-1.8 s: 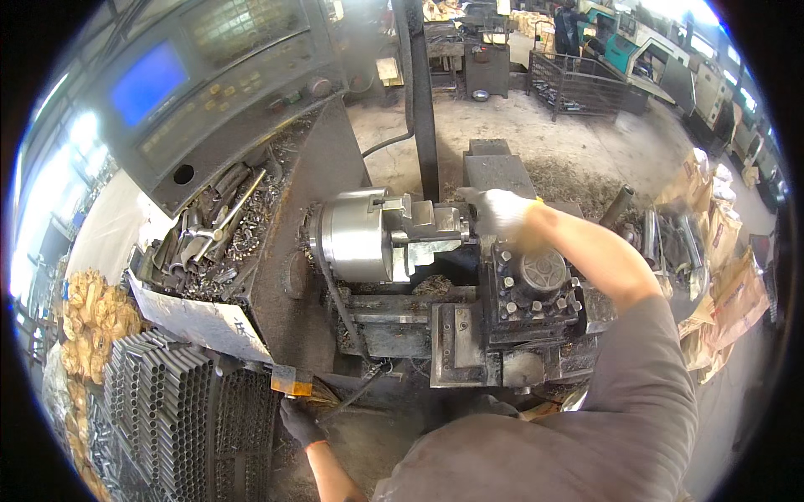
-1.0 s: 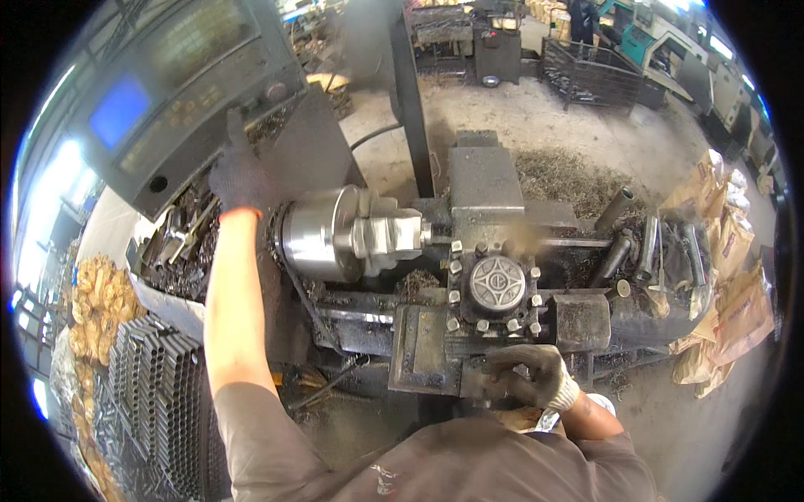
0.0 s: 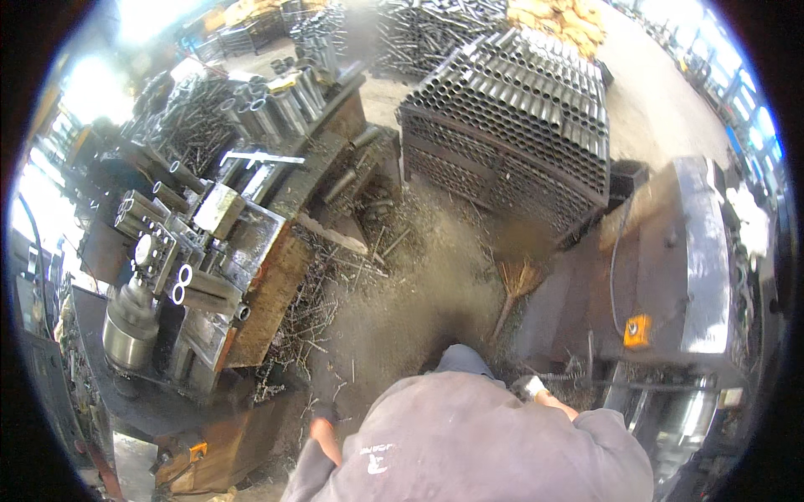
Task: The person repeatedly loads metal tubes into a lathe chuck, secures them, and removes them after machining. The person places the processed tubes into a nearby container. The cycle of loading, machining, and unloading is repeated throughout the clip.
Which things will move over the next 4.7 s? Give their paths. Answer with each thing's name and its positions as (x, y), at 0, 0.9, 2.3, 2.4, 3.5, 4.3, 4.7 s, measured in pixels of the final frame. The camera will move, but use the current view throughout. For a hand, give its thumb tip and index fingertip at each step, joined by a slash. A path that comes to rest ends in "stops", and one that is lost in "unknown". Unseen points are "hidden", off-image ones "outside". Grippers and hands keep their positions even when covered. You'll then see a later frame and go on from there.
short steel tube: hidden hidden hidden (147, 281) (161, 282) (184, 248) (135, 248)
short steel tube: (201, 300) (201, 300) (201, 300) (201, 300) (201, 300) (201, 300) (190, 324)
left hand: (334, 404)/(328, 408) (324, 386)/(330, 386) (326, 436)/(321, 438) (342, 432)/(336, 435) (362, 416)/(359, 420) (224, 374)/(218, 370) (208, 315)/(196, 305)
right hand: (512, 394)/(514, 394) (440, 266)/(441, 270) (157, 277)/(157, 285) (146, 265)/(145, 272) (166, 287)/(168, 280) (199, 220)/(191, 216) (147, 210)/(146, 206)

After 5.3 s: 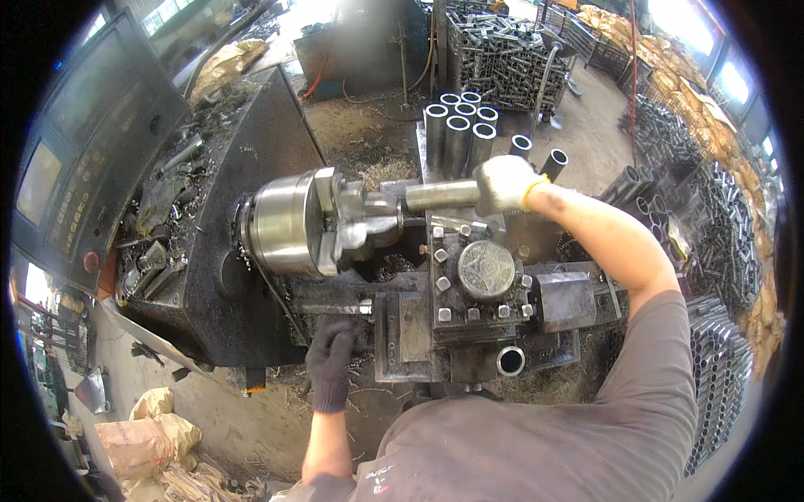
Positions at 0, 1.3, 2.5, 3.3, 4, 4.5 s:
short steel tube: hidden (479, 199) (423, 427) outside outside outside
short steel tube: (446, 195) (408, 215) (408, 215) hidden hidden hidden
left hand: (339, 335)/(339, 323) (212, 391)/(196, 391) outside outside outside outside
right hand: (483, 210)/(488, 193) (500, 207)/(505, 197) (422, 450)/(406, 438) outside outside unknown

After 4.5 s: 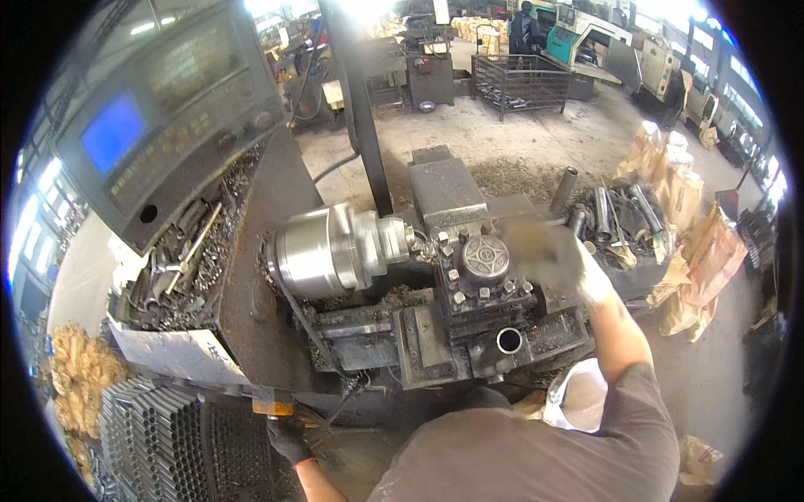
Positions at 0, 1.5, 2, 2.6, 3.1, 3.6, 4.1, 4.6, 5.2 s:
short steel tube: (417, 241) (412, 243) (447, 233) (613, 346) hidden hidden hidden hidden hidden
short steel tube: (501, 349) (501, 349) (501, 349) (501, 349) (501, 349) (433, 202) (434, 238) (406, 237) (408, 236)
left hand: (279, 418)/(273, 414) (402, 351)/(396, 344) (422, 278)/(416, 276) (384, 212)/(389, 215) (396, 197)/(381, 183) (347, 408)/(343, 405) (266, 428)/(271, 422) (272, 420)/(280, 416) (259, 247)/(232, 219)
right hand: (518, 269)/(503, 250) (417, 255)/(419, 245) (471, 231)/(462, 223) (604, 361)/(606, 361) (502, 363)/(498, 322) (473, 215)/(469, 202) (468, 243)/(464, 237) (408, 244)/(392, 226) (536, 284)/(517, 270)

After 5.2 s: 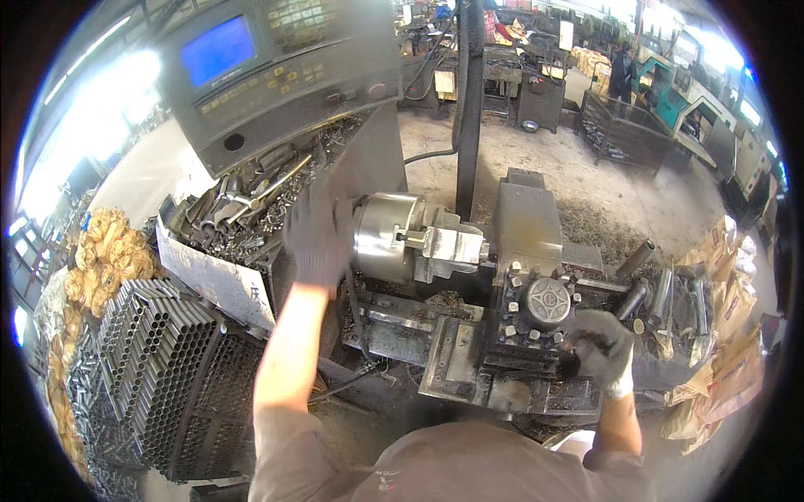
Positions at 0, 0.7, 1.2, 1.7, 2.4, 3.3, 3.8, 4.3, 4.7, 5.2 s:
left hand: (338, 211)/(320, 176) (389, 417)/(380, 410) outside outside outside outside outside outside outside unknown
right hand: (582, 344)/(571, 324) (453, 423)/(438, 413) (408, 417)/(408, 414) (339, 447)/(339, 445) (307, 489)/(306, 489) unknown

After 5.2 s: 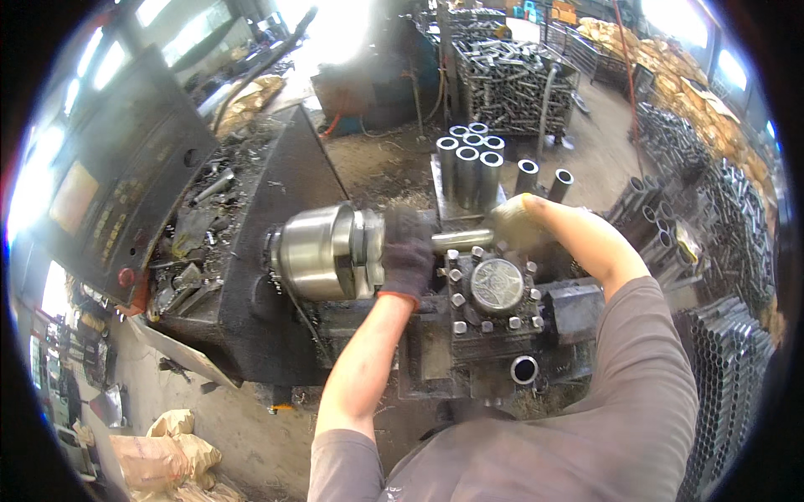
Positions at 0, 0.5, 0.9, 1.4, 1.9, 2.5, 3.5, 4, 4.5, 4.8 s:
short steel tube: (464, 240) (489, 236) (489, 236) hidden hidden (489, 233) (500, 412) (407, 492) outside hidden
short steel tube: (516, 373) (514, 373) (506, 375) (453, 236) (448, 244) (424, 242) (424, 242) hidden hidden hidden
left hand: (424, 240)/(422, 217) (504, 396)/(498, 363) (526, 370)/(522, 333) (359, 365)/(358, 360) (263, 418)/(280, 426) (248, 414)/(233, 414) (479, 429)/(461, 394) outside outside outside
right hand: (497, 254)/(494, 248) (544, 219)/(538, 201) (525, 314)/(506, 294) (495, 240)/(500, 229) (475, 258)/(477, 242) (517, 237)/(514, 228) (491, 438)/(481, 430) (418, 498)/(408, 489) outside outside

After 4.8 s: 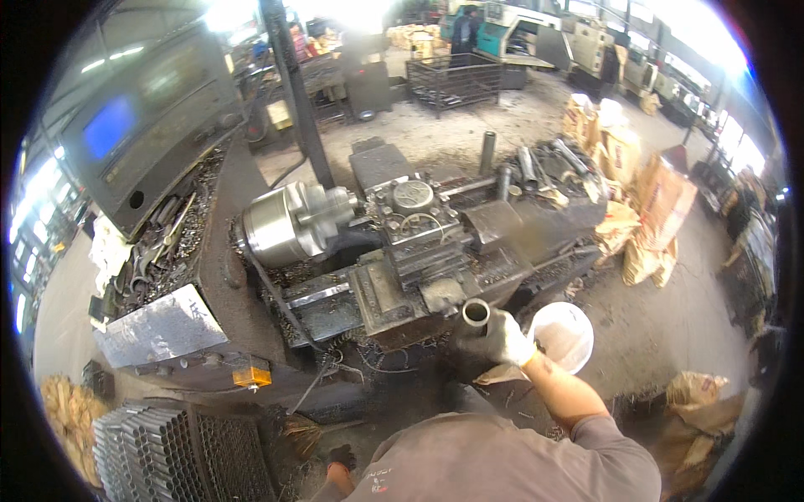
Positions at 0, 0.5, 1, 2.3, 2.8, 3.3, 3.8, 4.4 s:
short steel tube: (354, 201) (354, 201) (354, 201) (358, 209) (376, 202) (552, 255) hidden hidden
short steel tube: (471, 320) (446, 274) (446, 274) (446, 274) (446, 274) (446, 274) (446, 274) (373, 169)
left hand: (343, 444)/(337, 447) (251, 408)/(243, 414) (273, 419)/(264, 422) (362, 278)/(343, 264) (357, 204)/(354, 188) (358, 214)/(346, 195) (358, 213)/(345, 189) (318, 390)/(313, 386)
right hand: (461, 341)/(468, 317) (475, 263)/(468, 255) (369, 195)/(365, 203) (365, 221)/(362, 211) (392, 204)/(391, 199) (545, 277)/(550, 270) (458, 280)/(445, 245) (406, 173)/(400, 165)

